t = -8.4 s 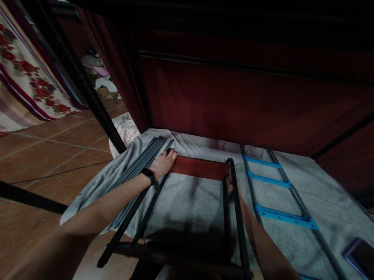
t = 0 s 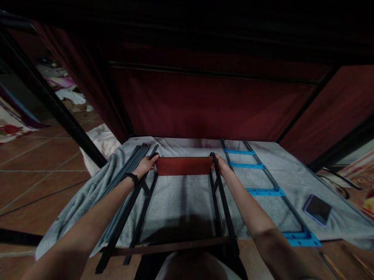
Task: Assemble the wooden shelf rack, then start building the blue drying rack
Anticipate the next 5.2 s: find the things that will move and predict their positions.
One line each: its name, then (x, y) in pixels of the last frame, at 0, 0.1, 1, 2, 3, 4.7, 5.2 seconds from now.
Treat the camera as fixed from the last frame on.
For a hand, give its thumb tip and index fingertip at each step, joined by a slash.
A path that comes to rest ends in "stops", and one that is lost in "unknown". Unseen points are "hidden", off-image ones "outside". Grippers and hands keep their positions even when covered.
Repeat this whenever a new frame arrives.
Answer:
wooden shelf rack with black frame: (178, 204) (178, 203) (180, 179) (173, 190) (185, 178) (184, 186) (182, 184)
left hand: (160, 156)/(157, 158) (160, 156)/(158, 159) (126, 124)/(129, 131) (92, 186)/(107, 176) (113, 201)/(122, 186) (148, 226)/(140, 236) (148, 226)/(142, 233)
right hand: (215, 154)/(211, 158) (213, 153)/(209, 157) (238, 121)/(236, 133) (272, 176)/(253, 175) (238, 202)/(235, 199) (236, 232)/(230, 231) (239, 235)/(232, 234)

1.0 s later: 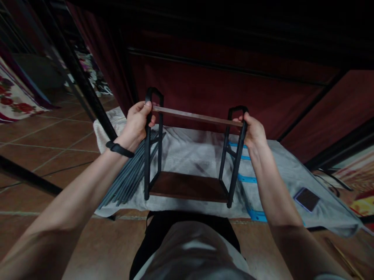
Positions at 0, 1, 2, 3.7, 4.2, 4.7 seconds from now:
wooden shelf rack with black frame: (192, 154) (192, 152) (194, 156) (189, 169) (188, 167) (185, 165)
left hand: (154, 101)/(154, 108) (133, 142)/(141, 138) (143, 159)/(147, 151) (159, 194)/(151, 202) (159, 195)/(153, 200) (162, 193)/(156, 202)
right hand: (246, 110)/(242, 119) (269, 149)/(254, 148) (237, 183)/(234, 182) (232, 210)/(227, 210) (234, 212)/(228, 211) (233, 203)/(233, 209)

